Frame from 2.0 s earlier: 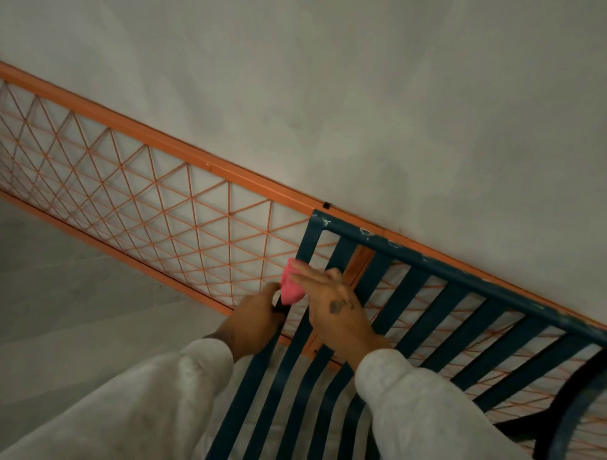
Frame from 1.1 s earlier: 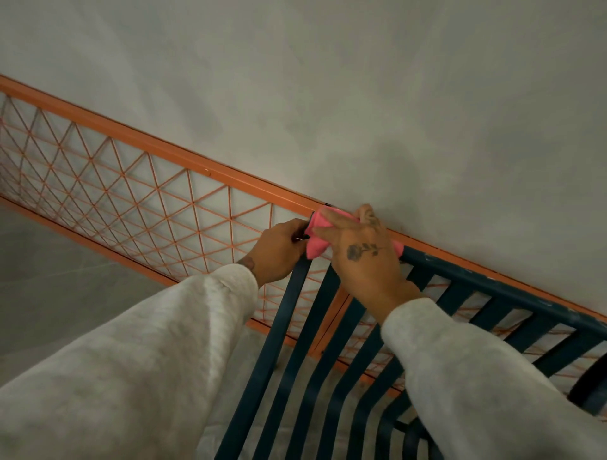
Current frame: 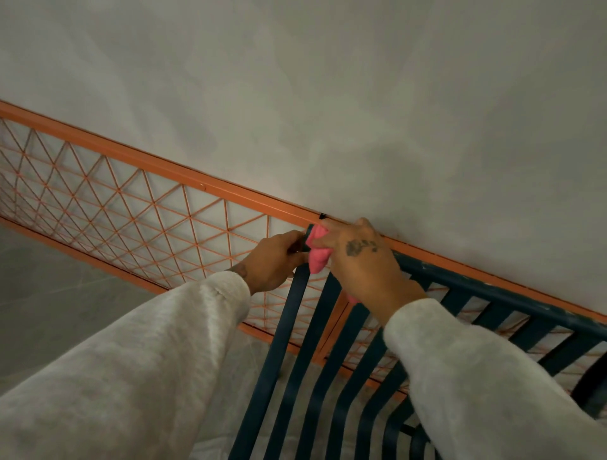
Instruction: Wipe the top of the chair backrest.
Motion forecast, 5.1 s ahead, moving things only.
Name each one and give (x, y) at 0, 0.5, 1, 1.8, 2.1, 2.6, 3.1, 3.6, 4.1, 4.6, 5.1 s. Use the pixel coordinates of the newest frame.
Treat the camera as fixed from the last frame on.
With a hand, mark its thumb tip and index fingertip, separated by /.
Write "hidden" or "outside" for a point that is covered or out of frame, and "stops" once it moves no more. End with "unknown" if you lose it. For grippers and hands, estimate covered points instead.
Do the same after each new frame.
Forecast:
pink cleaning rag: (320, 250) (317, 251) (307, 251) (366, 263) (346, 256) (350, 258) (353, 254) (368, 259) (476, 283) (453, 295) (475, 303)
left hand: (309, 252)/(313, 242) (307, 252)/(311, 244) (297, 256)/(306, 244) (332, 241)/(337, 229) (328, 240)/(337, 230) (332, 240)/(340, 230) (333, 242)/(342, 230) (333, 241)/(339, 229) (387, 260)/(401, 251) (393, 257)/(402, 250) (393, 258)/(402, 250)
right hand: (315, 261)/(315, 274) (327, 264)/(316, 272) (317, 256)/(298, 243) (378, 266)/(359, 265) (361, 260)/(332, 260) (362, 263)/(342, 267) (370, 296)/(356, 273) (383, 296)/(366, 269) (469, 252)/(454, 237) (465, 299)/(449, 315) (483, 302)/(465, 318)

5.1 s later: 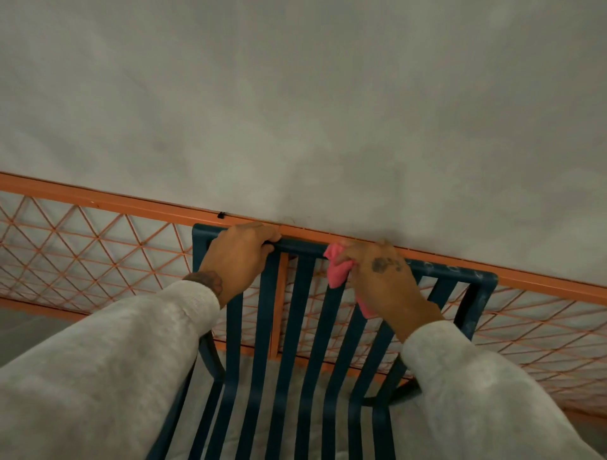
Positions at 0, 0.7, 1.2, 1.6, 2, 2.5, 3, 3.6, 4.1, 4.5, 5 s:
pink cleaning rag: (340, 269) (391, 275) (372, 275) (340, 267) (424, 282) (412, 281) (413, 279) (418, 279) (478, 300) (453, 295) (457, 294)
left hand: (270, 242)/(280, 233) (316, 249)/(322, 242) (318, 250)/(321, 241) (316, 252)/(321, 247) (360, 256)/(368, 252) (366, 253)/(368, 248) (369, 257)/(370, 249) (366, 256)/(368, 247) (406, 269)/(425, 258) (410, 266)/(428, 260) (407, 268)/(425, 263)
right hand: (347, 267)/(332, 284) (379, 253)/(366, 244) (383, 276)/(367, 284) (361, 280)/(335, 259) (419, 259)/(406, 246) (414, 284)/(399, 276) (416, 273)/(399, 280) (422, 276)/(408, 271) (482, 283)/(461, 283) (467, 288)/(445, 288) (469, 285)/(448, 287)

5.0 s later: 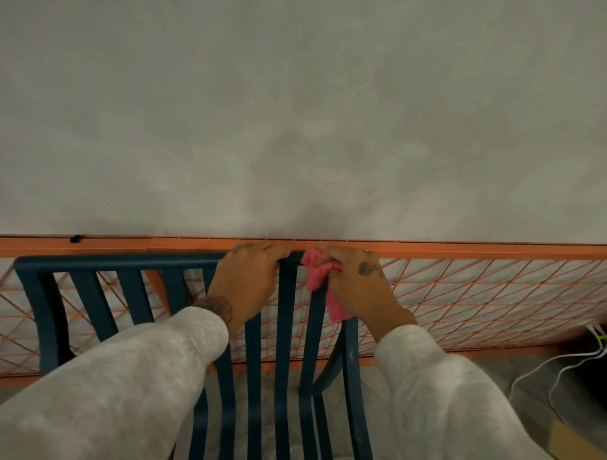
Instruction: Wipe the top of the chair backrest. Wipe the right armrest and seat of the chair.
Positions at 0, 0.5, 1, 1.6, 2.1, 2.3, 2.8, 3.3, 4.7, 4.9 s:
pink cleaning rag: (324, 278) (355, 292) (355, 299) (350, 314) (349, 330) (353, 330) (350, 397) (349, 393) outside outside
left hand: (272, 262)/(290, 253) (273, 257)/(289, 245) (325, 259)/(331, 253) (334, 258)/(341, 243) (334, 258)/(340, 243) (334, 260)/(342, 245) (335, 259)/(341, 245) (329, 260)/(340, 245) outside outside
right hand: (335, 267)/(315, 273) (356, 268)/(357, 257) (358, 283)/(353, 269) (355, 301)/(352, 288) (356, 316)/(344, 312) (360, 315)/(347, 309) (346, 381)/(343, 376) (356, 372)/(348, 365) outside outside

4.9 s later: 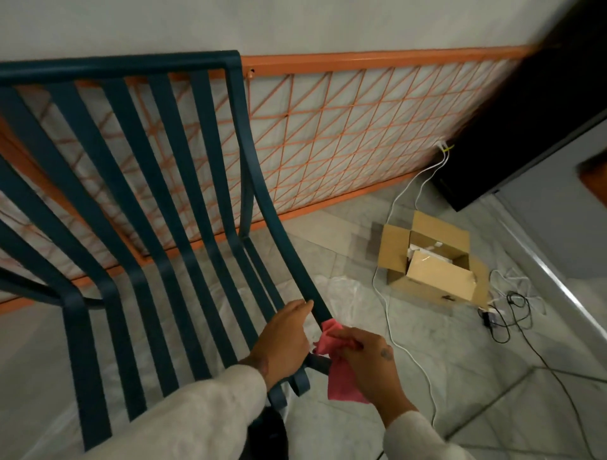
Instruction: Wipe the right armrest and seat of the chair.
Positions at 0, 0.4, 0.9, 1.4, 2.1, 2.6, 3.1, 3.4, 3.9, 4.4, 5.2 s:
pink cleaning rag: (340, 360) (345, 345) (352, 334) (348, 338) (342, 326) (356, 361) (360, 359) (362, 324) (328, 353) (307, 356) (287, 316)
left hand: (298, 325)/(310, 293) (320, 337)/(322, 311) (335, 328)/(332, 310) (328, 357)/(331, 325) (329, 364)/(331, 329) (338, 372)/(330, 333) (351, 382)/(333, 370) (346, 366)/(331, 367) (335, 362)/(329, 366) (317, 359)/(307, 364) (315, 322)/(292, 315)
right hand: (342, 345)/(325, 341) (332, 316)/(333, 312) (336, 313)/(340, 311) (330, 319)/(334, 311) (325, 304)/(333, 303) (342, 350)/(349, 338) (356, 365)/(353, 352) (352, 323)/(342, 321) (317, 352)/(309, 358) (311, 358)/(301, 361) (298, 308)/(284, 316)

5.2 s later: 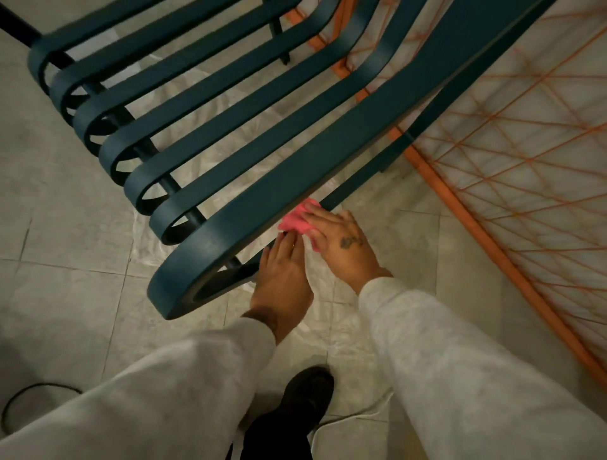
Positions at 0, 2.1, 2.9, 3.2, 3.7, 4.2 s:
pink cleaning rag: (301, 220) (288, 180) (438, 187) outside outside (338, 59)
left hand: (300, 266)/(302, 225) (278, 213)/(278, 208) (406, 223)/(412, 208) outside (222, 20)/(237, 35) (226, 67)/(254, 51)
right hand: (317, 237)/(298, 215) (316, 193)/(284, 167) (443, 130)/(430, 123) outside outside (349, 21)/(348, 40)

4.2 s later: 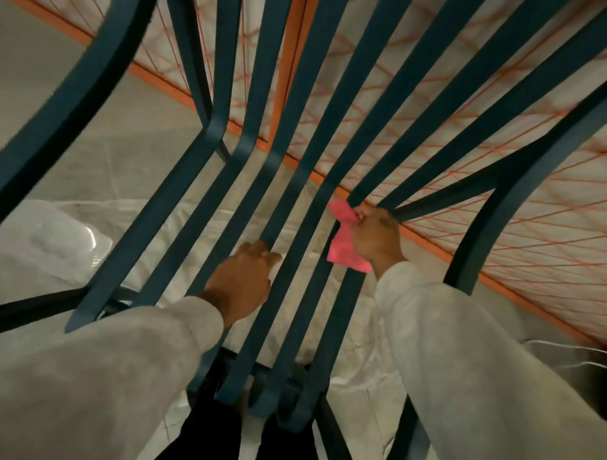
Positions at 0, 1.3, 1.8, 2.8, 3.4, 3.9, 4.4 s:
pink cleaning rag: (345, 237) (324, 211) (290, 256) (183, 166) (196, 158) (187, 211) (197, 318)
left hand: (272, 278)/(280, 250) (235, 235)/(240, 202) (235, 232)/(242, 208) (158, 223)/(155, 207) (160, 226)/(153, 209) (153, 197)/(171, 222) (158, 288)/(185, 227)
right hand: (346, 213)/(344, 219) (330, 211)/(329, 195) (298, 247)/(288, 239) (193, 164)/(185, 154) (208, 157)/(212, 141) (180, 189)/(182, 171) (181, 271)/(227, 216)

